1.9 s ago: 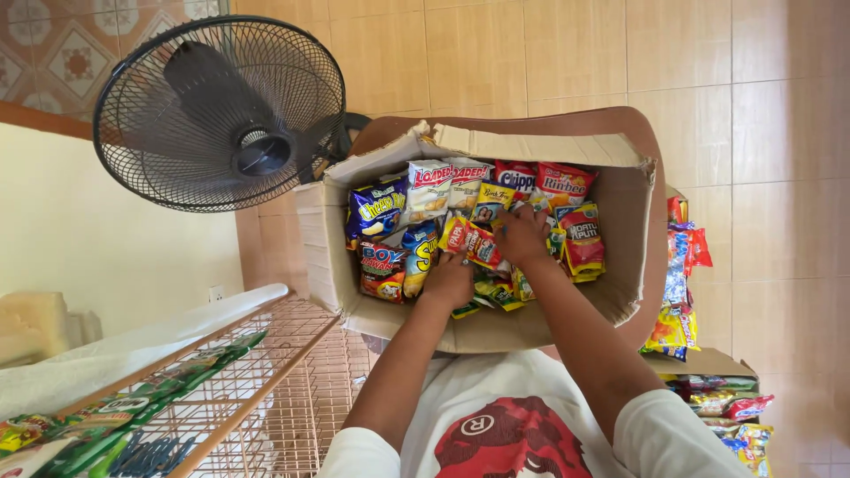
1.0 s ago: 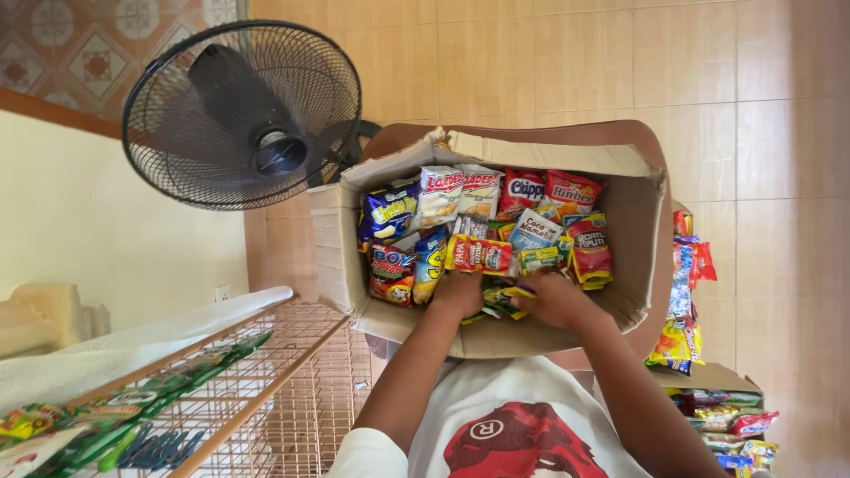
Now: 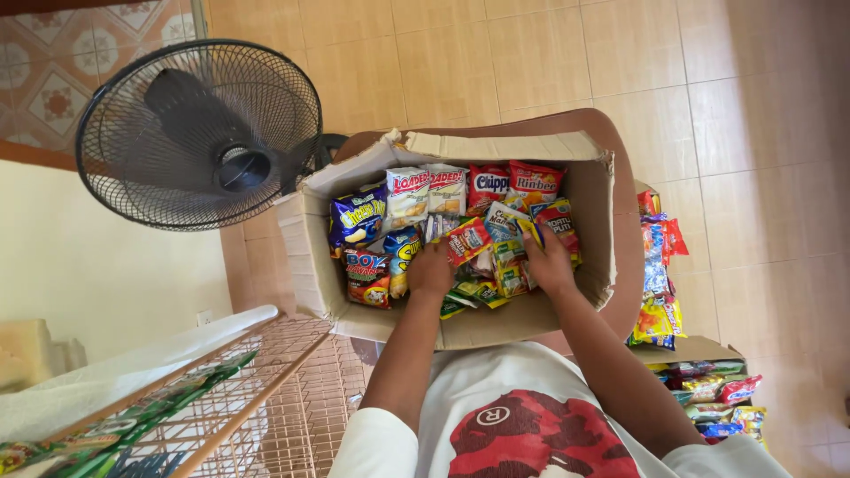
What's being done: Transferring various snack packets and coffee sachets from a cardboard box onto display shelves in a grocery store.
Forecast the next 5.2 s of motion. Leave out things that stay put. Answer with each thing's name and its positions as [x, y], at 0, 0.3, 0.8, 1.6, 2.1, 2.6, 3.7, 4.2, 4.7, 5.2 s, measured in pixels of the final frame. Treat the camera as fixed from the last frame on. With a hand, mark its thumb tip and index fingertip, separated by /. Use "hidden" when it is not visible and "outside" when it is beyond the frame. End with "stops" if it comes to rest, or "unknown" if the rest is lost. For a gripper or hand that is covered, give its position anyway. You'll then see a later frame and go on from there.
yellow Birch Tree sachet: [529, 232] [533, 213] [587, 235] [608, 223] [607, 226] [529, 253] [519, 261] stops
green Datu Puti pouch: hidden hidden hidden hidden hidden [478, 295] [472, 293] [520, 243] [490, 264] [485, 275]
green and yellow sauce pouch: hidden hidden hidden hidden hidden hidden [446, 309] [464, 304] stops
white and green vinegar pouch: hidden hidden hidden hidden hidden hidden [441, 261] [430, 234] stops
small brown and white sachets: hidden [533, 271] [533, 271] [506, 260] [509, 257] [497, 270] [493, 265] [493, 265] hidden hidden
left hand: [447, 264]/[441, 238] [448, 278]/[447, 279] [494, 272]/[482, 273] [503, 267]/[485, 245] [510, 271]/[498, 249] [458, 294]/[468, 267] [440, 266]/[435, 255] [463, 314]/[457, 288] [462, 322]/[450, 303] [453, 303]/[450, 303]
right hand: [528, 234]/[532, 227] [539, 226]/[542, 222] [608, 225]/[591, 223] [640, 224]/[627, 215] [639, 225]/[625, 219] [539, 261]/[553, 251] [481, 275]/[487, 273] [545, 231]/[536, 239] [522, 239]/[514, 245] [499, 253]/[503, 249]

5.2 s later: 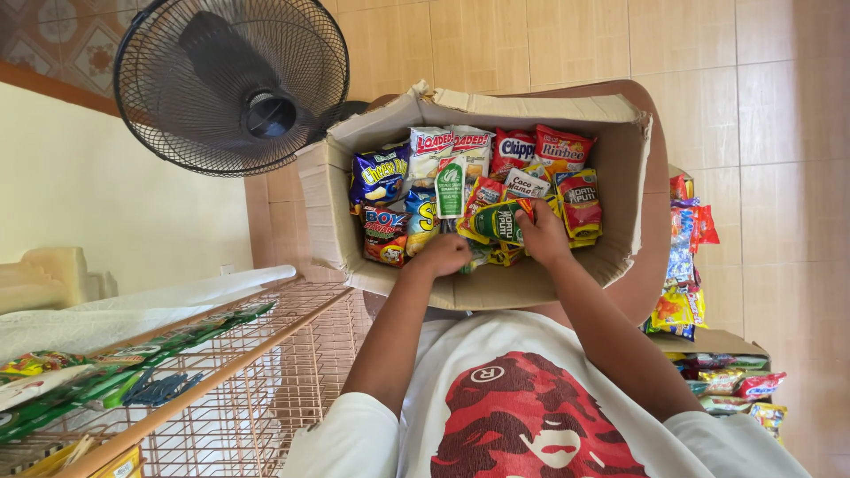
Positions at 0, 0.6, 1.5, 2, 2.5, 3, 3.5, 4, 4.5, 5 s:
green Datu Puti pouch: [502, 222] [499, 225] [490, 202] stops
green and yellow sauce pouch: [474, 256] [461, 229] [456, 214] [453, 206] [459, 217] stops
Boy Bawang snack packet: [384, 235] [384, 235] [384, 235] [384, 235] [366, 221] [383, 209] [414, 184] [432, 212] stops
blue and yellow snack bag: [421, 219] [421, 219] [421, 219] [421, 219] [413, 216] [448, 183] [475, 167] [495, 169] stops
left hand: [467, 262]/[465, 262] [459, 213]/[452, 215] [429, 198]/[428, 191] [469, 234]/[465, 212] [404, 228]/[381, 199] [364, 219]/[353, 195] [415, 192]/[402, 180] [458, 268]/[458, 262] [461, 273]/[463, 258] [449, 283]/[460, 279]
right hand: [518, 211]/[523, 208] [506, 222]/[519, 209] [435, 277]/[444, 272] [441, 268]/[438, 256] [418, 262]/[422, 244] [472, 194]/[471, 188] [481, 210]/[482, 201] [499, 218]/[499, 217] [482, 240]/[478, 246] [479, 274]/[464, 262]

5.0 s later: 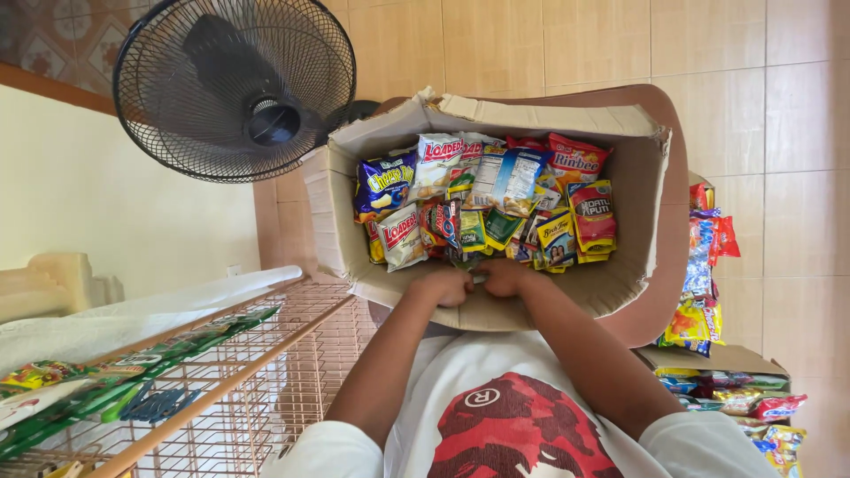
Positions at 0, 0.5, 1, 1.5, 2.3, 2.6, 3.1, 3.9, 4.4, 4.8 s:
green and white GoodNom gata pouch: [474, 271] [469, 272] [473, 270] [467, 281] [484, 272] [491, 260] [487, 275] [432, 229] [446, 238] [450, 240]
blue and yellow snack bag: [506, 179] [506, 179] [506, 179] [506, 179] [506, 179] [506, 179] [506, 179] [506, 174] [496, 163] [496, 163]
left hand: [457, 295]/[469, 291] [451, 289]/[456, 279] [456, 297]/[458, 291] [468, 322]/[464, 319] [469, 266]/[468, 266] [487, 280]/[475, 256] [492, 315]/[493, 290] [457, 248]/[453, 238] [467, 258]/[461, 246] [468, 260]/[461, 247]
right hand: [488, 286]/[473, 271] [479, 286]/[477, 275] [483, 291]/[483, 292] [476, 300]/[464, 280] [482, 282]/[479, 264] [518, 230]/[500, 234] [506, 241]/[489, 243] [522, 191]/[534, 180] [563, 199]/[565, 194] [536, 215]/[550, 200]

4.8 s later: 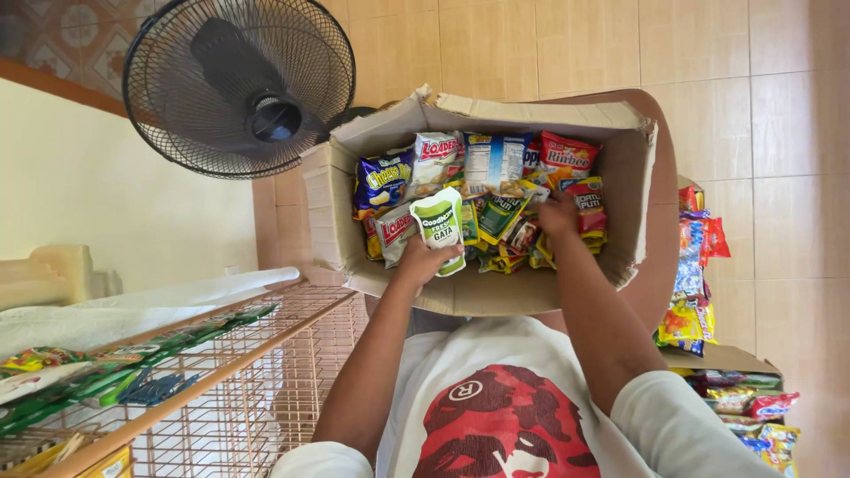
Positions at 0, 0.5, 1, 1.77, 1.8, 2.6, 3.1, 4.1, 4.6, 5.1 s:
blue Coco Mama gata pouch: [534, 195] [530, 183] [513, 193] [471, 236] [466, 238] [311, 437] outside outside outside outside
green and white GoodNom gata pouch: [441, 231] [438, 228] [439, 225] [418, 238] [415, 242] [311, 449] outside outside outside outside
left hand: [458, 249]/[452, 238] [457, 249]/[451, 240] [453, 253]/[449, 241] [436, 254]/[433, 237] [435, 258]/[431, 240] outside outside outside outside outside
right hand: [526, 211]/[539, 197] [545, 180]/[548, 183] [510, 213]/[512, 203] [478, 246]/[471, 238] [476, 247]/[468, 239] [326, 451]/[298, 446] outside outside outside outside

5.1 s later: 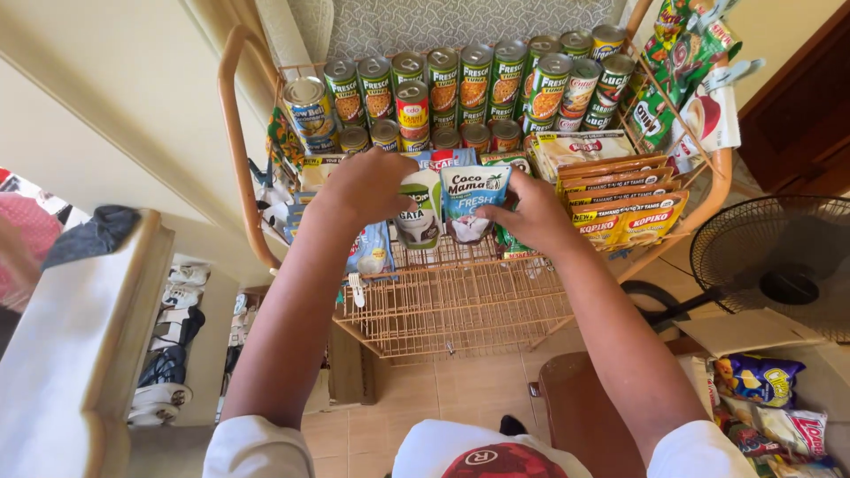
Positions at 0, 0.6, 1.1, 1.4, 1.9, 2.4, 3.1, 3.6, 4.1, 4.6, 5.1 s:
blue Coco Mama gata pouch: [474, 202] [473, 198] [472, 200] [483, 186] stops
green Datu Puti pouch: hidden hidden hidden hidden outside outside outside outside [774, 424] [740, 394] [675, 338]
left hand: [411, 207]/[411, 183] [410, 209]/[414, 169] [412, 214]/[421, 136] [552, 273]/[545, 218] [783, 419]/[816, 412] outside outside outside/[832, 474] [781, 379]/[790, 393] [745, 336]/[761, 357] [676, 294]/[682, 297]
right hand: [479, 214]/[487, 186] [475, 223]/[483, 182] [481, 227]/[490, 163] [622, 275]/[609, 212] [732, 427]/[733, 418] outside outside outside [803, 429]/[785, 409] [728, 402]/[736, 380] [667, 350]/[666, 322]

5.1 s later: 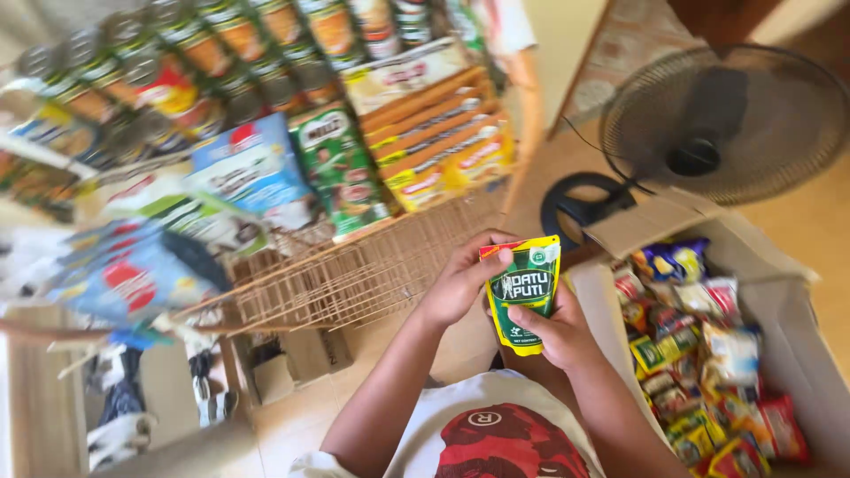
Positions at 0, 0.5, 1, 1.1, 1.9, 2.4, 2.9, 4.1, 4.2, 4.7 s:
green Datu Puti pouch: [523, 292] [312, 281] [181, 256] [190, 255] [200, 260] [209, 256] [207, 260] [205, 256] [203, 257] [210, 256]
left hand: [506, 251]/[521, 246] [239, 273]/[275, 258] [115, 281]/[130, 265] [128, 279]/[139, 263] [147, 266]/[133, 257] [139, 259]/[127, 249] [136, 262]/[126, 256] [180, 279]/[131, 265] [178, 280]/[128, 268] [195, 285]/[146, 275]
right hand: [513, 310]/[515, 274] [314, 308]/[305, 262] [172, 284]/[166, 240] [179, 281]/[182, 239] [201, 281]/[198, 244] [218, 274]/[209, 243] [217, 277]/[210, 246] [203, 276]/[193, 246] [201, 278]/[189, 245] [214, 279]/[207, 247]

